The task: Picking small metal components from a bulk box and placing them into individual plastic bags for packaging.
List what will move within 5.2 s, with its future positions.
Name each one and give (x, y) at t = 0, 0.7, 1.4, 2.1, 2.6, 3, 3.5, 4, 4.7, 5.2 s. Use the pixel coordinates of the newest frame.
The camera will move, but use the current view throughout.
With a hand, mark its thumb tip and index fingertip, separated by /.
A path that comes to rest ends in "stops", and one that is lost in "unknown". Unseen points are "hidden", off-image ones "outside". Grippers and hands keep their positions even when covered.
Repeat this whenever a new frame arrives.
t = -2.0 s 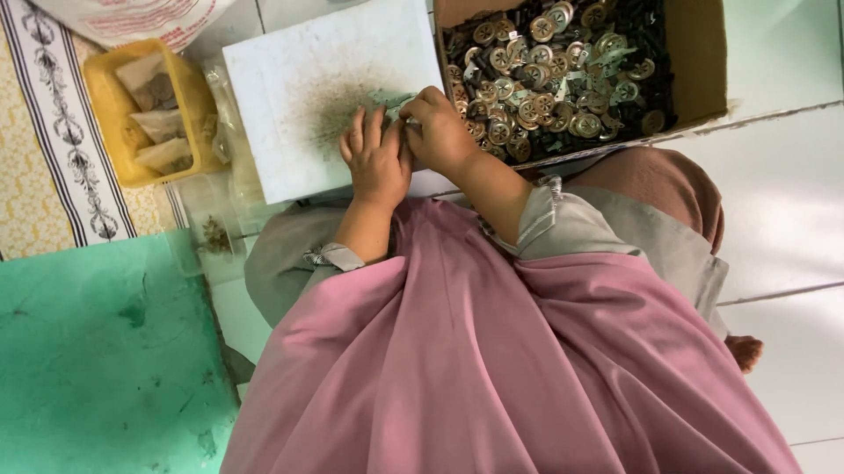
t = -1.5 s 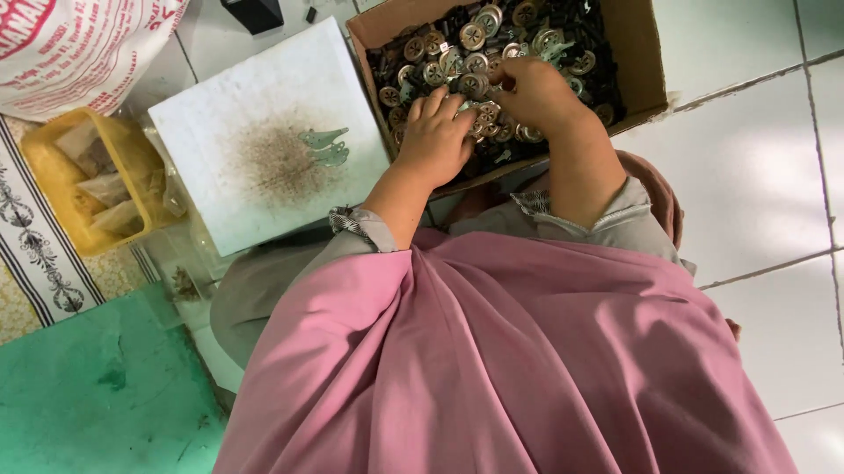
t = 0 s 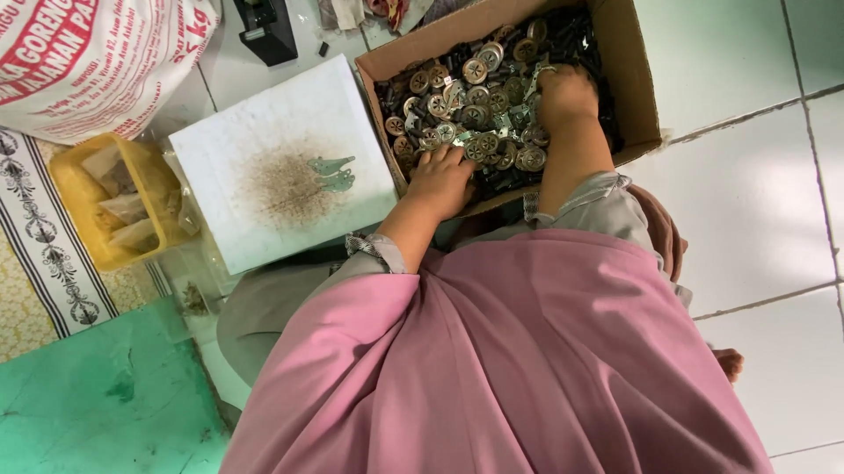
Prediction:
flat silver metal plate: hidden (470, 138) (331, 184) (329, 183) (329, 183) (329, 183) (329, 183) (329, 183) hidden hidden
flat silver metal plate: hidden hidden hidden hidden hidden hidden hidden (428, 140) (331, 178) (330, 183)
left hand: (465, 189)/(470, 169) (449, 170)/(452, 135) (343, 209)/(333, 194) (413, 196)/(408, 174) (440, 178)/(436, 162) (436, 178)/(430, 166) (437, 176)/(430, 168) (386, 199)/(390, 186) (326, 194)/(317, 174) (320, 188)/(312, 189)
right hand: (547, 102)/(544, 88) (491, 134)/(482, 124) (358, 182)/(355, 178) (426, 178)/(411, 164) (554, 112)/(538, 99) (550, 127)/(546, 120) (565, 141)/(560, 132) (438, 149)/(434, 139) (338, 182)/(331, 179) (342, 184)/(328, 181)

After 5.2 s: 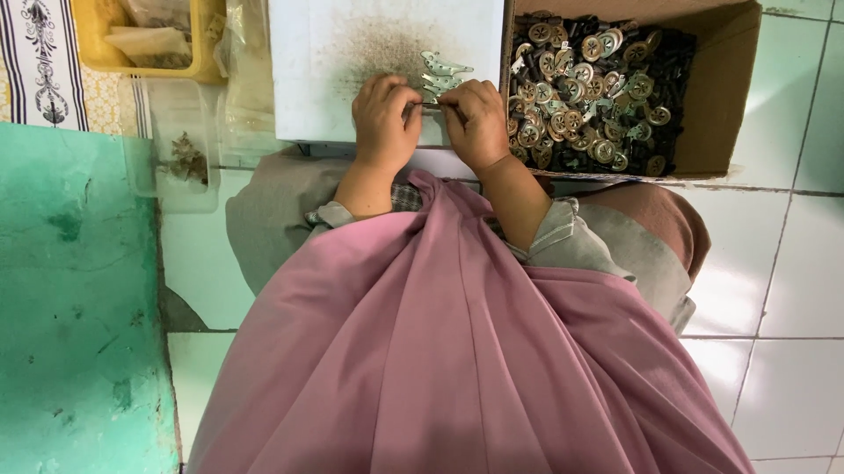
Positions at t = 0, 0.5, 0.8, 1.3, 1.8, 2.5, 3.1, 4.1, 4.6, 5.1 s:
flat silver metal plate: hidden hidden hidden hidden hidden (600, 99) (440, 87) (444, 100) stops
left hand: (418, 106)/(415, 101) (403, 101)/(402, 94) (427, 117)/(426, 109) (537, 144)/(555, 113) (540, 159)/(544, 146) (536, 153)/(544, 145) (414, 107)/(418, 79) (529, 141)/(539, 123) (529, 165)/(536, 143) (543, 154)/(551, 143)
right hand: (449, 109)/(442, 100) (445, 103)/(440, 96) (455, 121)/(445, 104) (566, 127)/(563, 111) (602, 137)/(601, 126) (599, 105)/(603, 86) (459, 93)/(460, 85) (577, 111)/(576, 102) (572, 133)/(587, 129) (580, 132)/(590, 130)

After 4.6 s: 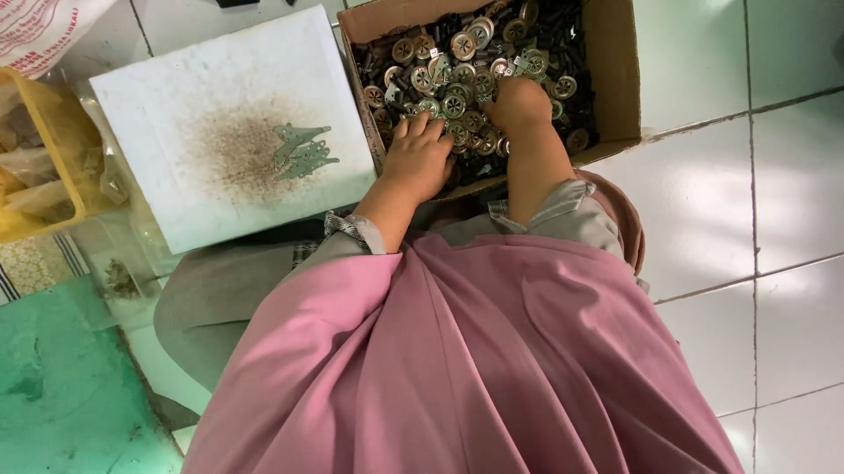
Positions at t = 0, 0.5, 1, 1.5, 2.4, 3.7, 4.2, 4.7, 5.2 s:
flat silver metal plate: hidden hidden hidden (478, 58) (328, 123) hidden hidden hidden hidden
flat silver metal plate: hidden hidden hidden hidden hidden hidden (473, 67) (407, 113) (320, 113)
left hand: (445, 163)/(446, 138) (444, 155)/(449, 141) (440, 159)/(438, 154) (425, 155)/(429, 145) (327, 151)/(310, 128) (433, 81)/(441, 65) (458, 75)/(455, 83) (395, 129)/(395, 117) (309, 127)/(303, 114)
right hand: (489, 110)/(506, 100) (500, 105)/(511, 98) (504, 96)/(524, 92) (486, 62)/(492, 57) (323, 124)/(316, 116) (498, 90)/(494, 75) (489, 72)/(485, 56) (429, 109)/(423, 100) (342, 104)/(337, 99)

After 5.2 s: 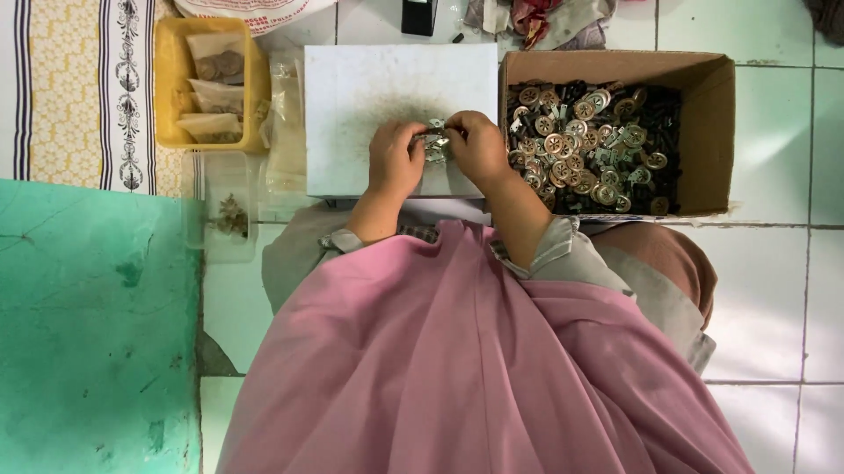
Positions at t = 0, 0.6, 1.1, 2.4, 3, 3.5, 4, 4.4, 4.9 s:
flat silver metal plate: (434, 133) (453, 139) hidden hidden hidden hidden hidden hidden hidden
flat silver metal plate: hidden hidden hidden (559, 161) (464, 155) (419, 131) hidden hidden hidden
left hand: (422, 140)/(424, 128) (458, 161)/(457, 145) (549, 192)/(560, 167) (543, 173)/(543, 164) (450, 161)/(455, 147) (409, 158)/(408, 136) (512, 230)/(517, 212) (524, 219)/(521, 213) (535, 214)/(513, 221)
right hand: (452, 131)/(449, 126) (469, 144)/(464, 141) (594, 155)/(591, 145) (574, 165)/(567, 156) (482, 155)/(476, 146) (443, 142)/(428, 128) (538, 194)/(533, 189) (518, 215)/(504, 213) (539, 189)/(526, 168)

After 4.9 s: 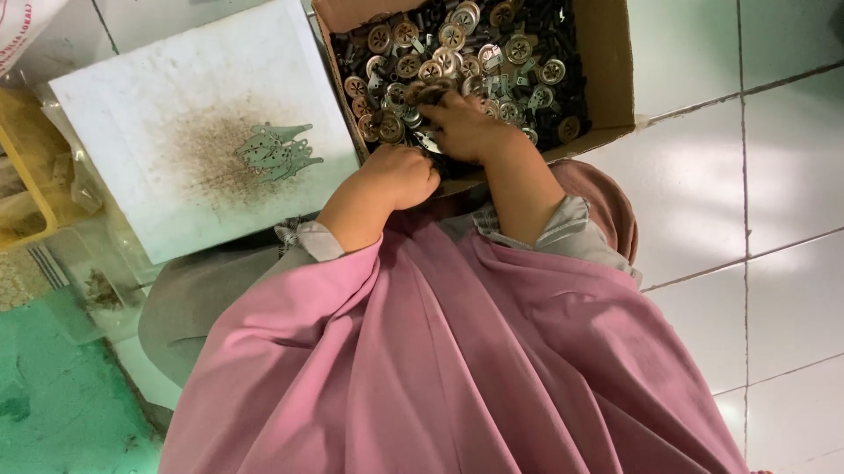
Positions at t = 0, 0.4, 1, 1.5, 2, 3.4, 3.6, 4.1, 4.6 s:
flat silver metal plate: hidden hidden hidden (486, 91) (365, 161) hidden hidden hidden hidden
left hand: (436, 172)/(421, 179) (436, 177)/(420, 174) (440, 170)/(433, 157) (437, 149)/(440, 119) (350, 177)/(348, 164) (287, 224)/(278, 231) (265, 239)/(256, 246) (229, 246)/(235, 252) (254, 365)/(244, 367)
right hand: (438, 136)/(421, 112) (543, 57)/(532, 48) (554, 93)/(545, 79) (490, 107)/(494, 84) (389, 148)/(389, 138) (279, 220)/(265, 219) (275, 209)/(262, 207) (205, 193)/(197, 197) (169, 151)/(172, 142)

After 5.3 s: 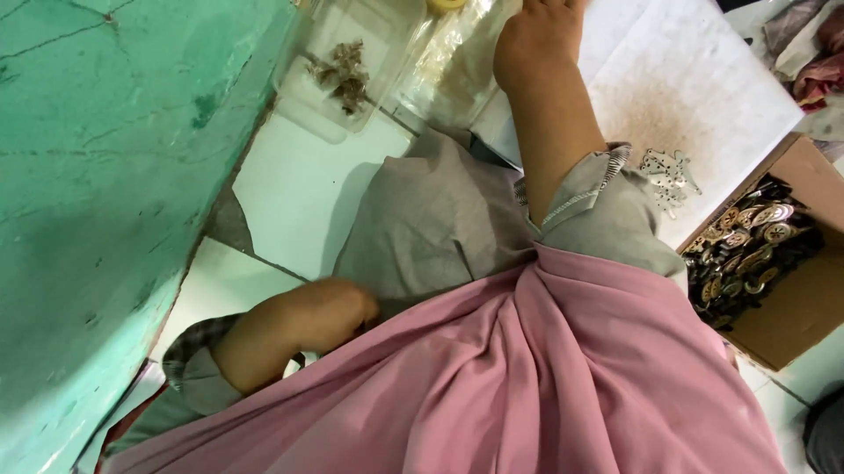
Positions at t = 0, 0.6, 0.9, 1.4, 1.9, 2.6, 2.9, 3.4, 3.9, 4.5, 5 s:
small clear plastic bag: hidden hidden hidden (464, 61) (457, 60) (615, 240) (628, 276) (685, 245) (702, 282) (633, 281) (616, 289)
left hand: (364, 336)/(365, 330) (362, 313)/(367, 303) (298, 266)/(305, 256) (409, 170)/(410, 163) (450, 91)/(443, 53) (568, 244)/(579, 222) (613, 279)/(628, 269) (551, 288)/(558, 265) (623, 285)/(645, 277) (602, 256)/(611, 250) (580, 254)/(576, 246)

